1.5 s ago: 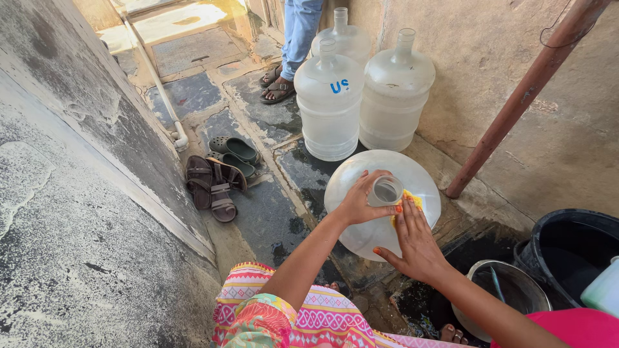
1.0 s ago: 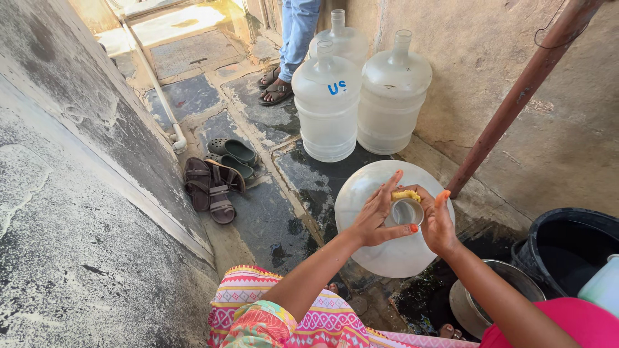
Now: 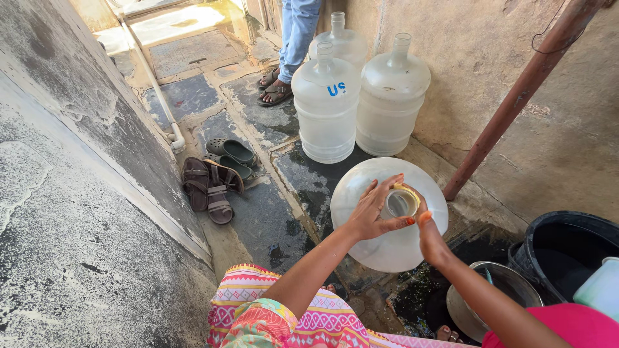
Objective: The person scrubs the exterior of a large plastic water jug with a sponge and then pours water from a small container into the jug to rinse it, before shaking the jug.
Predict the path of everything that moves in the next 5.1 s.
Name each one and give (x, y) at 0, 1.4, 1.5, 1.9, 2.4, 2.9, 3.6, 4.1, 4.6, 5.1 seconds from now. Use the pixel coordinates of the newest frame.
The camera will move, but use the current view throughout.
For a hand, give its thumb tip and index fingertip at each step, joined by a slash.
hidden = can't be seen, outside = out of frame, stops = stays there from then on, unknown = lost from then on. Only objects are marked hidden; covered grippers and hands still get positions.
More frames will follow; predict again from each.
large clear plastic water jug: (388, 215) (383, 210) (383, 209) (375, 202) (376, 208) (382, 212) (374, 206) (370, 202) (381, 201) (382, 201)
yellow sponge: (408, 190) (406, 195) (396, 200) (374, 230) (412, 207) (401, 194) (411, 184) (395, 209) (353, 189) (341, 193)
left hand: (411, 224)/(400, 175) (409, 197)/(409, 173) (412, 203)/(409, 176) (403, 207)/(389, 169) (402, 211)/(392, 181) (388, 214)/(390, 183) (386, 199)/(378, 174) (392, 197)/(384, 161) (415, 199)/(404, 169) (419, 203)/(412, 172)
right hand: (432, 213)/(407, 187) (372, 241)/(384, 203) (368, 249)/(381, 206) (375, 259)/(377, 220) (401, 226)/(407, 202) (393, 227)/(396, 186) (392, 228)/(406, 183) (370, 264)/(380, 213) (324, 233)/(352, 186) (327, 234)/(332, 196)

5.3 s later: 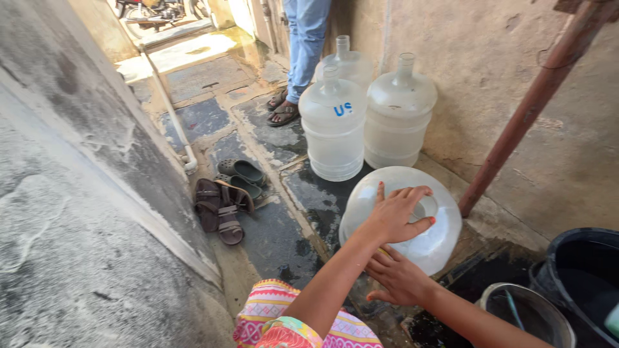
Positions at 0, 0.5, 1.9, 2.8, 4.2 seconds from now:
large clear plastic water jug: (400, 220) (397, 217) (366, 229) (357, 234) (338, 230)
yellow sponge: (380, 253) (453, 198) (389, 205) (427, 229) (395, 251)
left hand: (429, 221)/(425, 192) (433, 218)/(422, 189) (304, 195)/(291, 187) (312, 209)/(282, 213) (393, 220)/(391, 209)
right hand: (368, 299)/(361, 262) (443, 226)/(447, 197) (381, 233)/(388, 205) (408, 229)/(424, 228) (372, 274)/(393, 251)

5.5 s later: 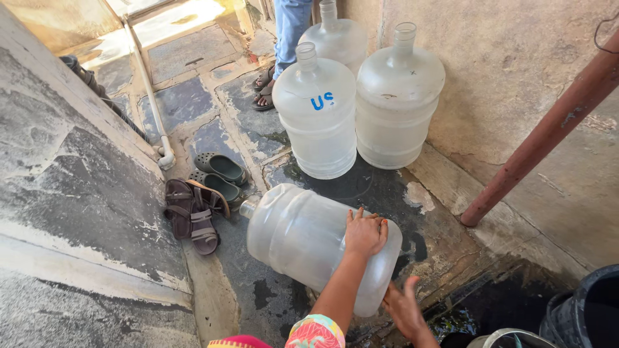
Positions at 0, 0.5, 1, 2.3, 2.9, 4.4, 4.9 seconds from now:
large clear plastic water jug: (321, 246) (318, 247) (315, 242) (368, 286) (369, 289) (367, 285) (368, 282)
yellow sponge: hidden hidden (393, 277) (439, 259) (360, 258) (444, 254) (438, 245)
left hand: (384, 223)/(382, 220) (383, 228)/(381, 222) (380, 223)/(379, 218) (318, 252)/(280, 237) (321, 254)/(312, 237) (324, 257)/(314, 233) (326, 255)/(314, 234)
right hand: (413, 275)/(381, 276) (411, 264)/(388, 255) (428, 273)/(386, 265) (414, 277)/(432, 253) (328, 275)/(349, 247) (412, 271)/(432, 244) (412, 254)/(422, 232)

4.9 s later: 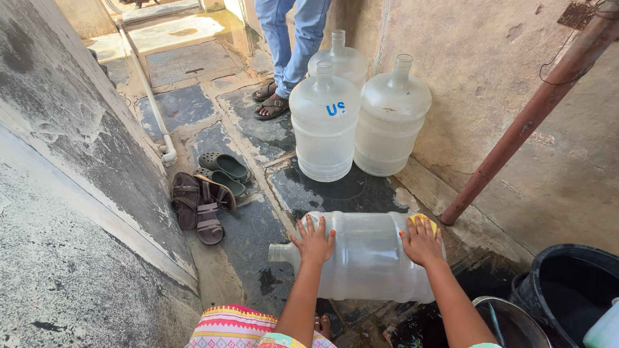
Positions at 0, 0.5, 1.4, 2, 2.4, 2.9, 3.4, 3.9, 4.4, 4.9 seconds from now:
yellow sponge: (421, 225) (411, 227) (429, 243) (448, 251) (423, 235) (333, 230) (412, 232) (413, 235) (410, 233) (409, 232)
left hand: (332, 233)/(320, 217) (331, 232)/(321, 216) (323, 236)/(308, 211) (326, 239)/(297, 225) (324, 236)/(307, 221) (320, 234)/(316, 222) stops
right hand: (401, 232)/(408, 217) (392, 237)/(401, 222) (403, 262)/(419, 236) (423, 245)/(442, 244) (397, 241)/(415, 226) (323, 243)/(323, 227) (385, 246)/(402, 225) stops

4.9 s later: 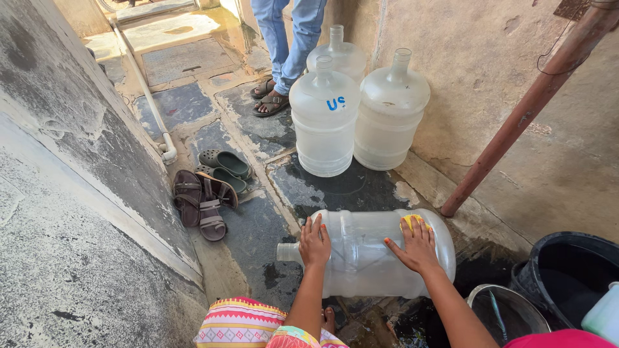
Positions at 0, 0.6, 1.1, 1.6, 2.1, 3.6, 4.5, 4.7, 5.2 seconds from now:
yellow sponge: (412, 223) (413, 223) (412, 223) (412, 223) (412, 223) (411, 222) (403, 220) (412, 222) (341, 225)

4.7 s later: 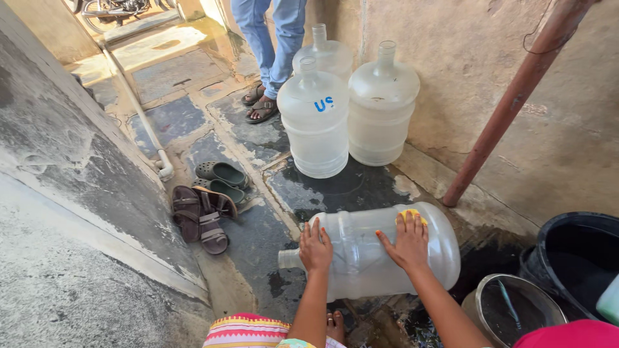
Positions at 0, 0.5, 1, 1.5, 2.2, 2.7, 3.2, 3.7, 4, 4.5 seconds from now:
yellow sponge: (411, 218) (339, 228) (339, 229) (341, 229) (340, 226) (341, 232) (445, 228) (452, 240) (448, 230) (413, 218)
left hand: (318, 230)/(312, 218) (322, 231)/(316, 220) (321, 231)/(315, 219) (323, 231)/(317, 219) (322, 229)/(316, 218) (322, 228)/(317, 217) (324, 226)/(317, 215) (316, 230)/(298, 231) (324, 231)/(296, 230) (323, 233)/(306, 224)
right hand: (375, 233)/(397, 213) (333, 247)/(328, 229) (334, 249)/(327, 230) (337, 248)/(330, 230) (334, 246)/(329, 227) (336, 256)/(331, 234) (417, 251)/(438, 225) (428, 234)/(446, 239) (425, 227)/(450, 227) (390, 237)/(409, 215)

